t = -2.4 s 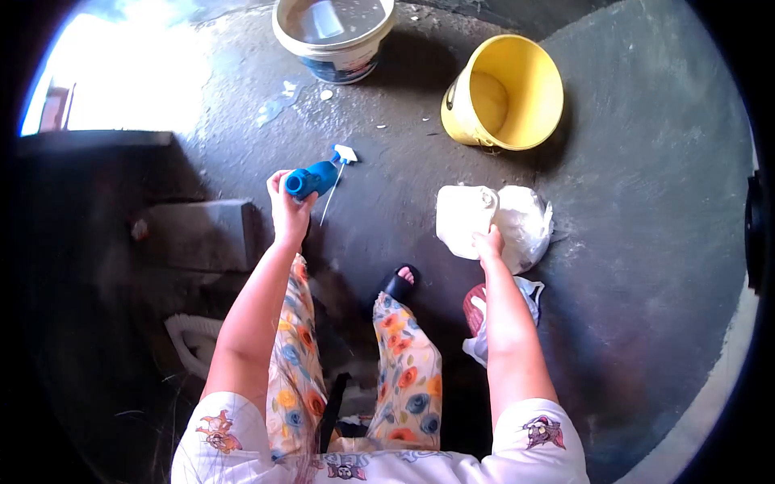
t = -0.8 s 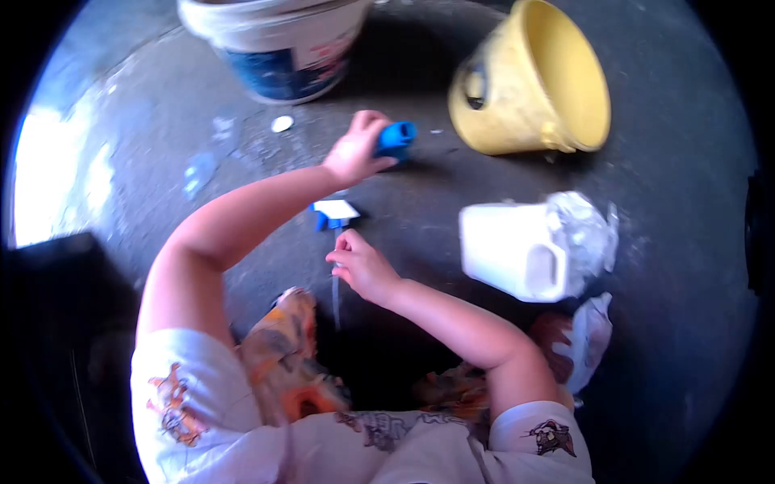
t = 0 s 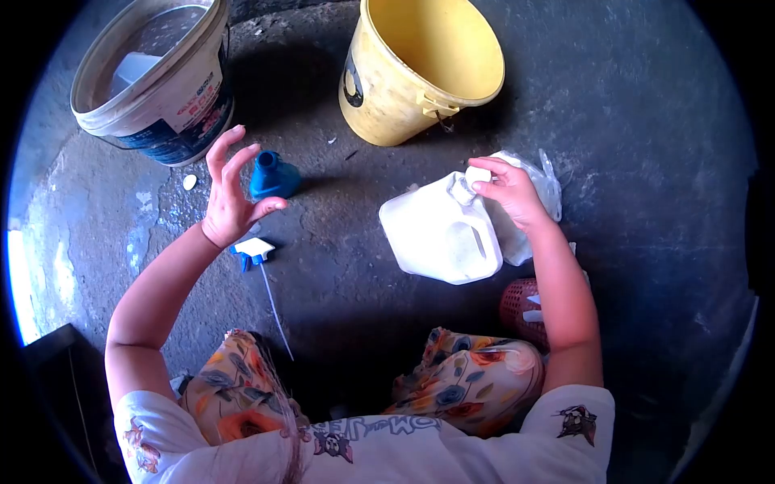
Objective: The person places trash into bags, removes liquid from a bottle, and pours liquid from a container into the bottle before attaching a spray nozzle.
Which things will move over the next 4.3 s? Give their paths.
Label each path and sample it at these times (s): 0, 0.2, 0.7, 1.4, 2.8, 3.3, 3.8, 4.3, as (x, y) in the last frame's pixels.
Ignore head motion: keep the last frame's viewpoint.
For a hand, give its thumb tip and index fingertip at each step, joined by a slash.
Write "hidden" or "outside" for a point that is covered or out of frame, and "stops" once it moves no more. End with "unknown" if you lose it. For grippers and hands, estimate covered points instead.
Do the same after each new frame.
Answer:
blue spray bottle: (274, 177) (274, 177) (274, 177) (274, 177) (278, 168) (284, 172) (278, 194) (281, 188)
white and blue spray nozzle with tube: (253, 250) (253, 250) (253, 250) (253, 250) (361, 72) (305, 142) (302, 113) (314, 104)
white jug cap: (478, 177) (485, 183) (470, 186) (460, 181) hidden hidden hidden (434, 205)
left hand: (288, 205)/(254, 143) (289, 197)/(258, 139) (275, 184)/(248, 137) (245, 254)/(239, 214) (271, 184)/(263, 149) (277, 188)/(268, 165) (277, 183)/(256, 168) (285, 184)/(261, 160)
right hand: (475, 187)/(471, 161) (479, 203)/(471, 174) (473, 207)/(469, 181) (465, 203)/(463, 177) (281, 121)/(300, 80) (263, 177)/(272, 147) (257, 160)/(280, 105) (257, 153)/(290, 103)

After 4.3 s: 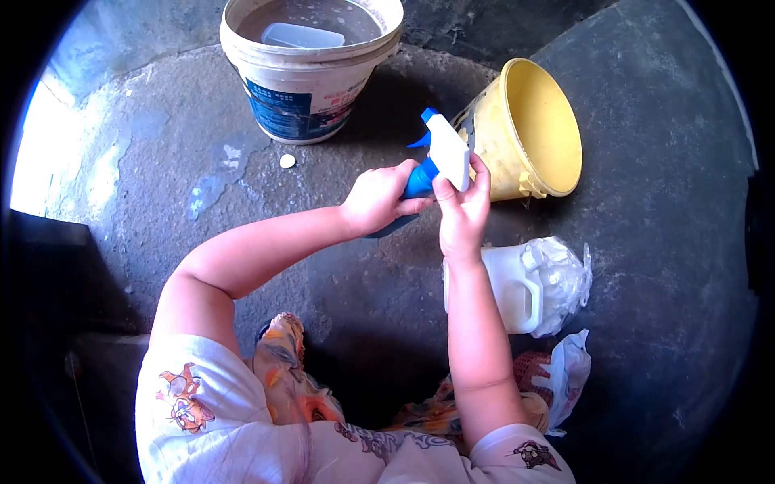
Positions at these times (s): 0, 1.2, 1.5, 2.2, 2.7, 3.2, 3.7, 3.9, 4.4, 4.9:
white and blue spray nozzle with tube: (446, 150) (456, 151) (454, 172) (460, 179) (467, 175) (473, 182) (473, 172) (467, 172) (467, 187) (464, 166)
left hand: (429, 206)/(411, 179) (432, 208)/(424, 177) (429, 213)/(419, 182) (422, 216)/(416, 188) (430, 218)/(424, 186) (424, 218)/(421, 186) (430, 215)/(425, 183) (431, 215)/(425, 183) (424, 215)/(431, 174) (431, 209)/(436, 157)
right hand: (442, 178)/(464, 151) (439, 195)/(491, 169) (477, 184)/(459, 151) (458, 202)/(448, 177) (460, 196)/(456, 162) (475, 164)/(468, 118) (462, 195)/(458, 139) (461, 193)/(457, 146) (447, 164)/(463, 129) (495, 153)/(475, 127)

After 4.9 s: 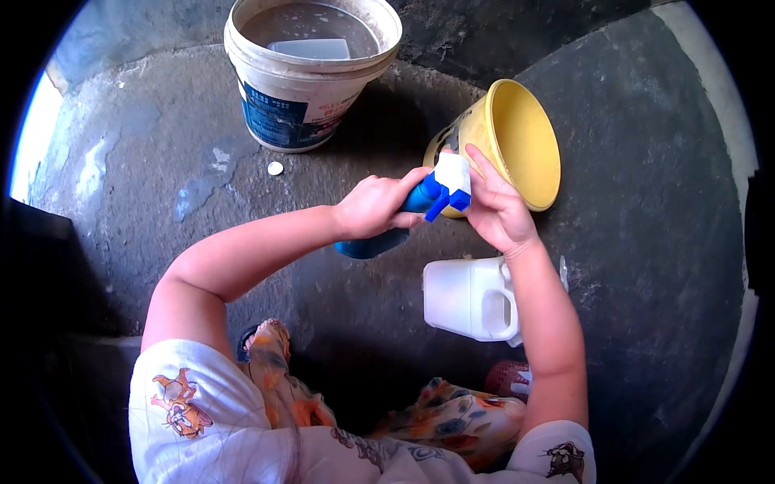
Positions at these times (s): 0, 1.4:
left hand: (422, 220)/(428, 172) (430, 228)/(419, 192)
right hand: (485, 170)/(466, 145) (429, 188)/(454, 169)

